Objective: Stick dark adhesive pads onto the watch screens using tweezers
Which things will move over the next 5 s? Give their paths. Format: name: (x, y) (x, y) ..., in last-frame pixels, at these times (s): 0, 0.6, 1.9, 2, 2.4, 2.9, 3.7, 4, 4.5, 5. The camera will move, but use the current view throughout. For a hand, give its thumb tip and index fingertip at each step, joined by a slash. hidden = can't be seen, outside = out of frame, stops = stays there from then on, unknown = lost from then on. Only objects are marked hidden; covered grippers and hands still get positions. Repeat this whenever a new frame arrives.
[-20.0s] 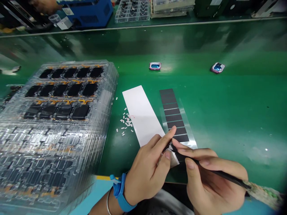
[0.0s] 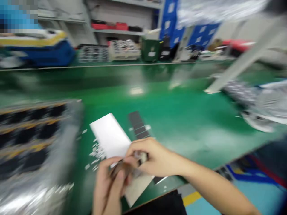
black tweezers with taped grip: (142, 158) (140, 156) (137, 163) (137, 163) (138, 161) (160, 131) (157, 155) (158, 153) (158, 153) (165, 148)
black watch screen with orange flex cable: (120, 168) (116, 168) (114, 168) (114, 168) (115, 168) (121, 169) hidden hidden hidden (124, 179)
white backing sheet: (119, 149) (119, 149) (119, 149) (119, 149) (119, 149) (119, 149) (130, 143) (128, 141) stops
thin beige adhesive film: hidden hidden hidden hidden hidden hidden (136, 170) (136, 167) (135, 167) (138, 163)
left hand: (120, 168)/(119, 162) (117, 166)/(119, 164) (116, 165)/(120, 163) (116, 165)/(120, 163) (120, 164)/(120, 163) (118, 166)/(122, 169) (133, 200)/(136, 197) (130, 191)/(133, 191) (133, 191)/(135, 193) (132, 184)/(137, 183)
right hand: (129, 165)/(127, 168) (127, 162)/(124, 170) (124, 162)/(123, 171) (123, 162)/(123, 172) (127, 160)/(123, 168) (151, 132)/(146, 146) (145, 162)/(146, 159) (144, 159)/(146, 157) (144, 159)/(144, 158) (152, 153)/(157, 150)

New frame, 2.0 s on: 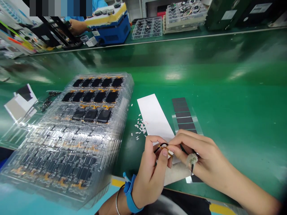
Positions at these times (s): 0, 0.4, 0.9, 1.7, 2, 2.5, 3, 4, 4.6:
black tweezers with taped grip: (190, 158) (189, 156) (259, 138) (215, 161) (217, 159) (217, 159) (237, 161) (231, 176) (232, 175)
black watch screen with orange flex cable: (161, 150) (161, 150) (167, 154) hidden hidden hidden (164, 162) (170, 152) (170, 152)
white backing sheet: (160, 131) (160, 131) (160, 131) (170, 131) (168, 128) (167, 127) stops
thin beige adhesive film: hidden hidden hidden (181, 162) (179, 158) (178, 157) (184, 156) (172, 154) (172, 154)
left hand: (163, 147)/(166, 148) (166, 148)/(165, 147) (165, 149)/(168, 154) (172, 186)/(175, 185) (169, 177)/(172, 178) (173, 179)/(173, 180) (174, 173)/(178, 174) (168, 145)/(173, 150) (167, 145)/(173, 150)
right hand: (172, 149)/(172, 159) (174, 148)/(170, 155) (235, 133)/(216, 147) (193, 159)/(197, 158) (190, 155)/(194, 155) (190, 154)/(191, 154) (208, 156)/(217, 156) (204, 160)/(215, 166) (203, 160)/(212, 165)

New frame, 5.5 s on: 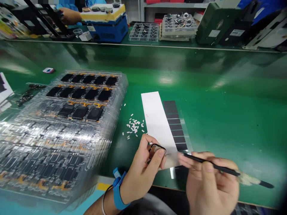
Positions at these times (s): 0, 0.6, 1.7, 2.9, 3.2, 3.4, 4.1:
black tweezers with taped grip: (226, 170) (226, 159) (265, 190) (232, 185) (230, 183) (230, 183) (229, 181)
black watch screen with orange flex cable: (157, 152) (180, 167) (175, 160) (173, 153) stops
dark adhesive pad: hidden (188, 163) (192, 164) (175, 155) stops
left hand: (161, 149)/(158, 153) (181, 167)/(185, 167) (181, 162)/(186, 161) (173, 157)/(180, 137) (173, 157)/(179, 136) stops
right hand: (207, 159)/(216, 162) (199, 157)/(201, 156) (221, 173)/(244, 179) (194, 163)/(212, 173) (193, 162)/(211, 170) stops

